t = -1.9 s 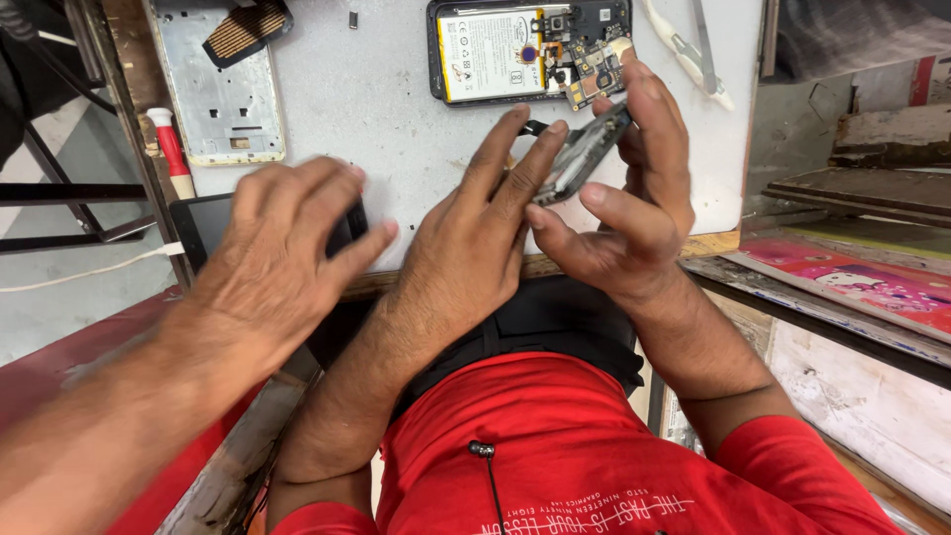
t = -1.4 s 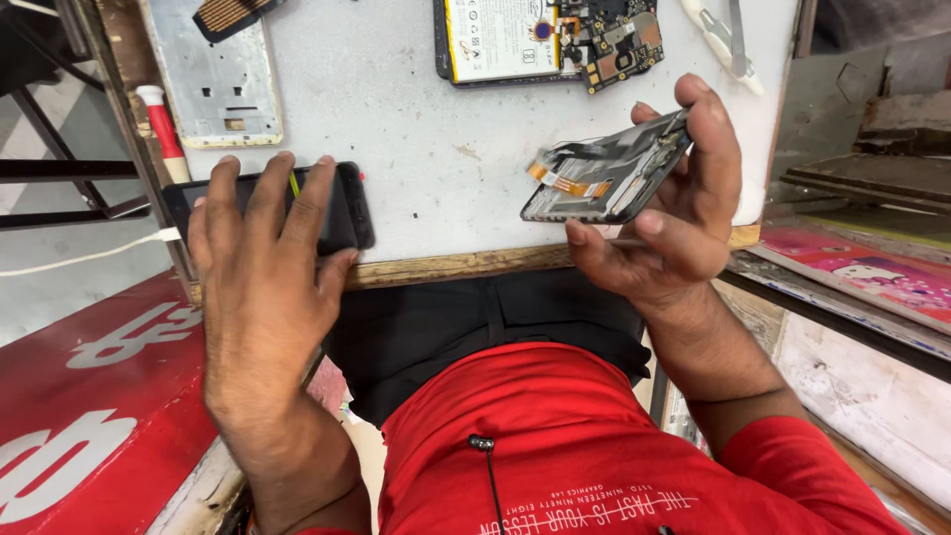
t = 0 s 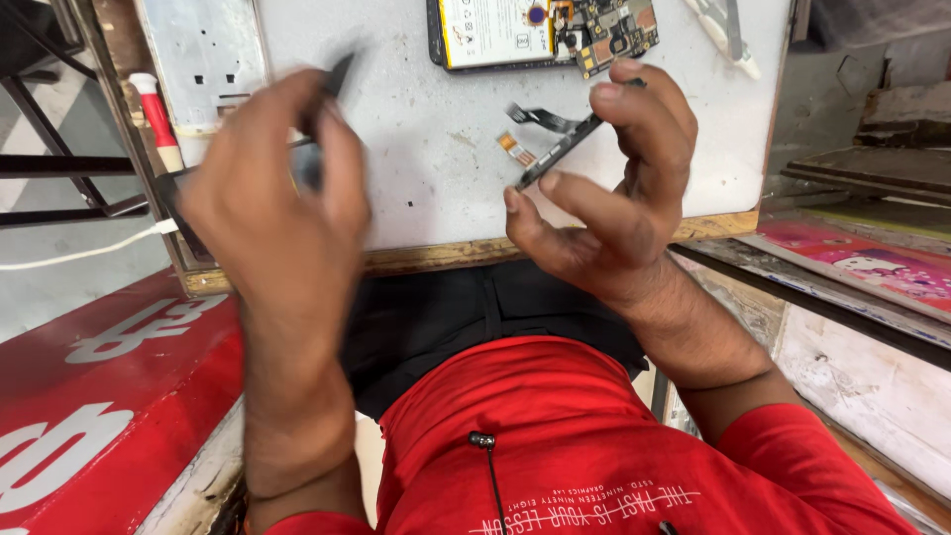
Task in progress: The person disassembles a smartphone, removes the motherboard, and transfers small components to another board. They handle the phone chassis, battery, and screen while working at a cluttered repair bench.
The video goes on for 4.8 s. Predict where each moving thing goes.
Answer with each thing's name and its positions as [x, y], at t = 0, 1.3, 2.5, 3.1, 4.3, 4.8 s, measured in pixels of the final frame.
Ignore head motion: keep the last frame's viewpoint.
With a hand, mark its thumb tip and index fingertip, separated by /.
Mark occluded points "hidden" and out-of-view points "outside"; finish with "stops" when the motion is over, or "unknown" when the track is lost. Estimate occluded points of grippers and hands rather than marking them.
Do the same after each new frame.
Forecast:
phone screen assembly with metal frame and orange ribbon: [565, 146] [529, 127] [543, 133] [554, 170] [556, 154] [551, 154]
flat black pry card: [336, 77] [478, 179] hidden [543, 265] [404, 76] [380, 87]
black flex ribbon cable: [547, 120] [507, 105] [510, 107] [539, 133] [535, 114] [532, 116]
left hand: [307, 117]/[309, 78] [473, 175]/[458, 156] [502, 171]/[499, 143] [549, 263]/[538, 268] [379, 113]/[422, 106] [355, 112]/[400, 56]
right hand: [511, 185]/[558, 180] [469, 163]/[543, 132] [470, 170]/[562, 155] [519, 204]/[608, 188] [524, 181]/[594, 164] [512, 174]/[576, 164]

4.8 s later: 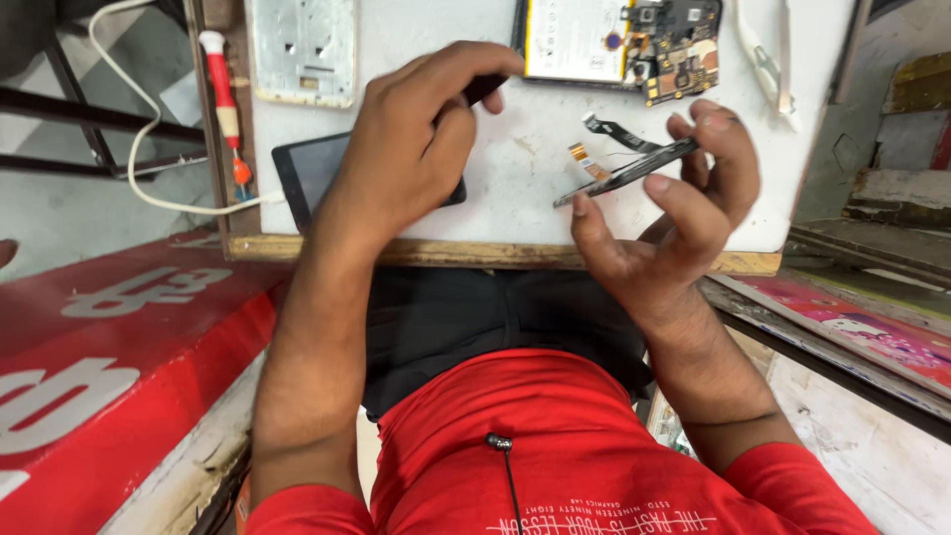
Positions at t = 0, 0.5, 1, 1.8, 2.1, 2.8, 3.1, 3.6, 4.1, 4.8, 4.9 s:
phone screen assembly with metal frame and orange ribbon: [630, 171] [626, 169] [625, 171] [631, 160] [633, 160] [640, 157] [645, 165] [645, 170] [673, 166] [743, 185] [719, 188]
flat black pry card: [484, 86] [417, 81] [415, 83] [580, 214] [580, 211] [549, 223] hidden hidden hidden [559, 176] [552, 181]
black flex ribbon cable: [618, 134] [615, 131] [614, 133] [619, 133] [620, 134] [622, 131] [628, 135] [629, 139] [652, 136] [737, 158] [730, 160]
small black charging circuit board: hidden hidden hidden hidden hidden hidden hidden hidden hidden [821, 105] [794, 112]
left hand: [453, 106]/[510, 61] [444, 123]/[439, 53] [442, 124]/[432, 65] [588, 210]/[594, 184] [594, 207]/[597, 180] [605, 191]/[624, 166] [604, 199]/[613, 173] [600, 199]/[622, 173] [637, 194]/[645, 167] [573, 212]/[593, 176] [566, 215]/[588, 178]
right hand: [582, 186]/[660, 181] [571, 193]/[649, 184] [570, 193]/[641, 185] [558, 185]/[643, 175] [556, 187]/[647, 171] [552, 194]/[654, 192] [582, 191]/[659, 184] [584, 194]/[655, 187] [609, 189]/[703, 175] [841, 179]/[864, 108] [839, 161]/[831, 106]

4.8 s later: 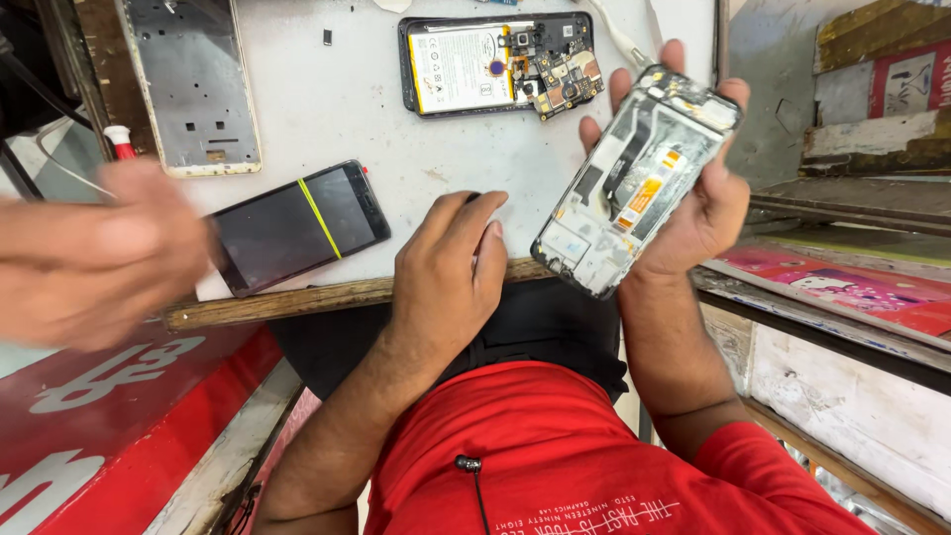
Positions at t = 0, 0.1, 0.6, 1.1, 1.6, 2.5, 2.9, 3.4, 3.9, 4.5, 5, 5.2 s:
phone screen assembly with metal frame and orange ribbon: [636, 181] [621, 185] [597, 188] [561, 187] [491, 159] [538, 124] [537, 127] [540, 138] stops
flat black pry card: [473, 198] [468, 203] [440, 182] stops
black flex ribbon cable: [626, 156] [625, 157] [600, 177] [553, 176] [518, 168] [554, 165] [547, 162] [565, 159] [567, 169] [549, 171] [548, 192] [549, 146]
small black charging circuit board: [687, 97] [671, 104] [651, 115] [615, 134] [546, 236] hidden hidden [561, 234] [556, 238] [560, 238] [545, 241] [551, 231]
left hand: [485, 233]/[495, 197] [480, 236]/[492, 198] [552, 288]/[525, 215] [524, 266]/[535, 217] [449, 181]/[422, 92] [554, 227]/[555, 216] [549, 232]/[545, 231] [546, 245]/[553, 215] [538, 245]/[543, 216] [548, 251]/[545, 214] [551, 149]/[543, 134] [525, 124]/[506, 113]
right hand: [718, 162]/[725, 93] [720, 143]/[701, 94] [707, 155]/[676, 99] [643, 173]/[637, 124] [563, 241]/[544, 168] [588, 148]/[516, 124] [587, 157]/[516, 133] [594, 156]/[521, 132] [598, 158]/[523, 132] [622, 153]/[528, 128] [615, 154]/[538, 144] [618, 150]/[533, 143]

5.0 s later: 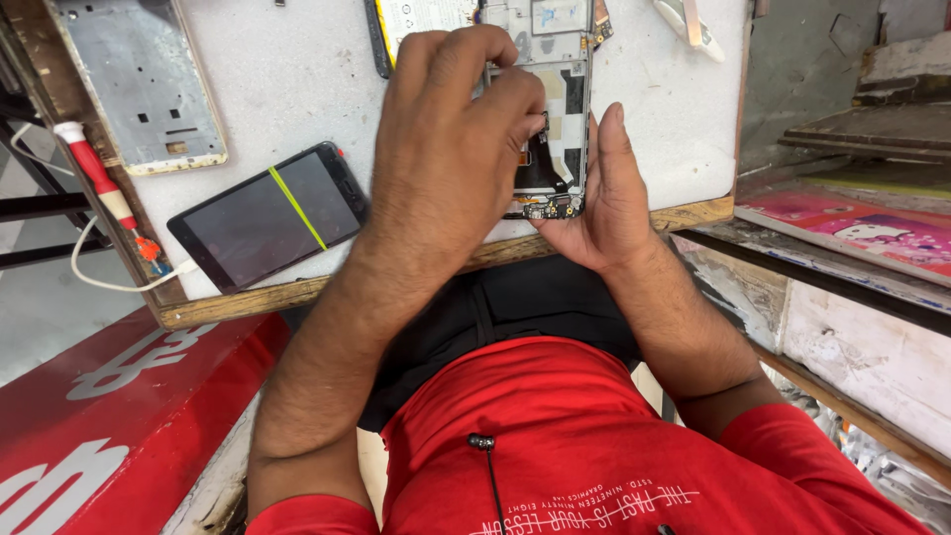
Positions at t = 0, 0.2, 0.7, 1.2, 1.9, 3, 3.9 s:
phone screen assembly with metal frame and orange ribbon: [550, 89] [545, 91] [544, 89] [542, 87] [546, 97] [560, 90] [517, 96]
black flex ribbon cable: [541, 158] [535, 105] hidden hidden hidden hidden hidden
small black charging circuit board: [550, 208] [557, 196] [552, 195] [564, 197] hidden [462, 47] [462, 47]
left hand: [542, 107]/[530, 90] [505, 80]/[480, 69] [431, 92]/[409, 75] [550, 211]/[556, 187] [547, 248]/[558, 221] [517, 213]/[525, 167] [312, 267]/[272, 179]
right hand: [623, 105]/[533, 100] [625, 101]/[527, 99] [637, 99]/[523, 81] [629, 114]/[521, 87] [605, 123]/[517, 93] [622, 112]/[534, 71] [610, 148]/[607, 73]

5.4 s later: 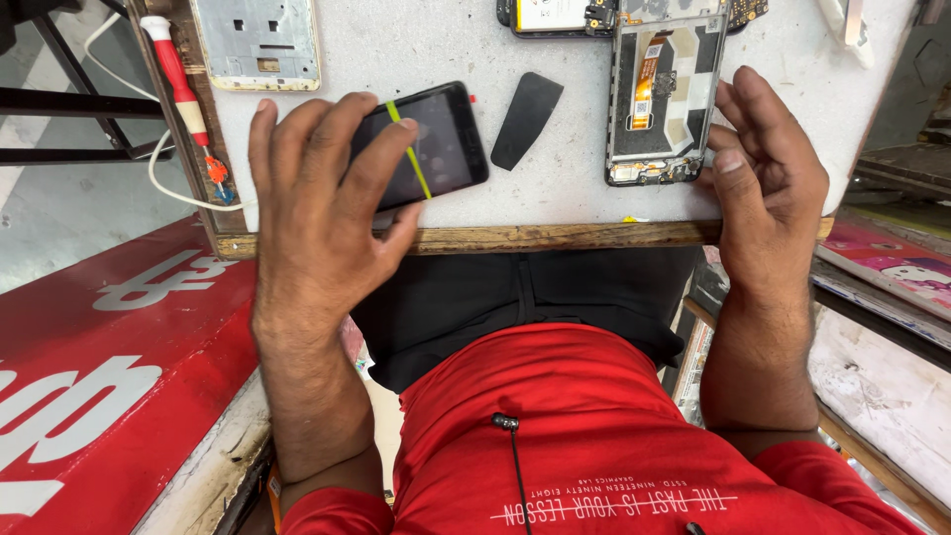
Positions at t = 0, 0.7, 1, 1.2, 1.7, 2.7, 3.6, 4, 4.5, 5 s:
phone screen assembly with metal frame and orange ribbon: [663, 71] [663, 71] [663, 71] [663, 71] [663, 71] [664, 68] [636, 64] [629, 65] [624, 58] [657, 39]
black smartphone with yellow-green band: [394, 153] [429, 130] [428, 131] [428, 132] [412, 132] stops
left hand: [425, 209]/[409, 125] [461, 190]/[453, 90] [459, 195]/[454, 87] [461, 197]/[455, 86] [362, 174]/[311, 129] [607, 211]/[607, 164] [592, 199]/[589, 157] [507, 209]/[503, 180] [254, 139]/[243, 111] [612, 188]/[622, 137]
right hand: [722, 146]/[751, 89] [724, 153]/[752, 95] [723, 155]/[751, 97] [722, 154]/[750, 97] [715, 153]/[745, 95] [680, 166]/[709, 101] [623, 203]/[642, 157] [619, 195]/[640, 154] [619, 190]/[639, 150] [628, 197]/[652, 143]

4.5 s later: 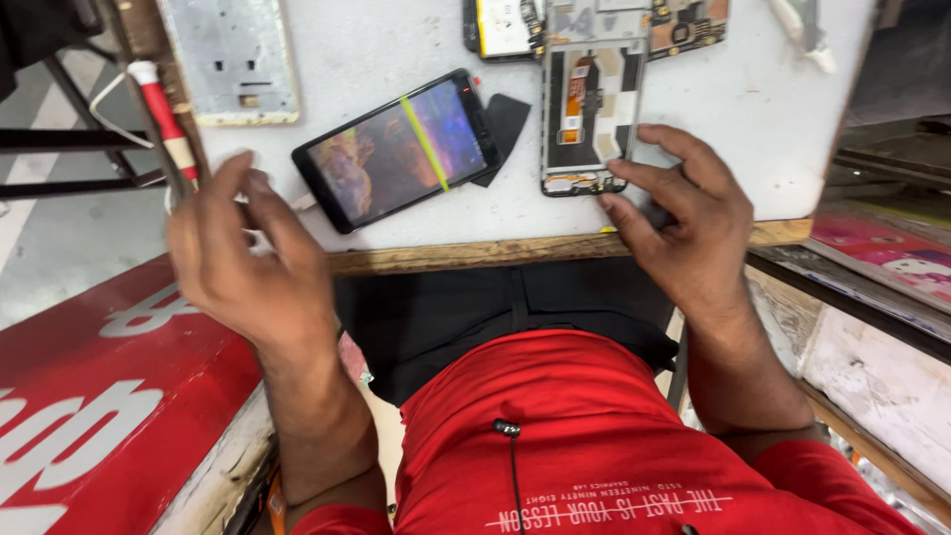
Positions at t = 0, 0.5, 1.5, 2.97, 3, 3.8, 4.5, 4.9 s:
phone screen assembly with metal frame and orange ribbon: [593, 82] [597, 74] [591, 95] [642, 133] [646, 134] [712, 111] [711, 118] [694, 122]
left hand: [252, 175]/[241, 151] [592, 202]/[597, 155] [574, 171]/[538, 76] [630, 235]/[619, 162] [630, 238]/[617, 166] [476, 237]/[436, 201] [339, 218]/[337, 201] [394, 209]/[392, 184]
right hand: [602, 203]/[617, 165] [608, 210]/[628, 159] [635, 197]/[642, 160] [620, 227]/[706, 104] [619, 225]/[708, 104] [643, 220]/[780, 102] [643, 216]/[775, 99] [640, 216]/[774, 98]

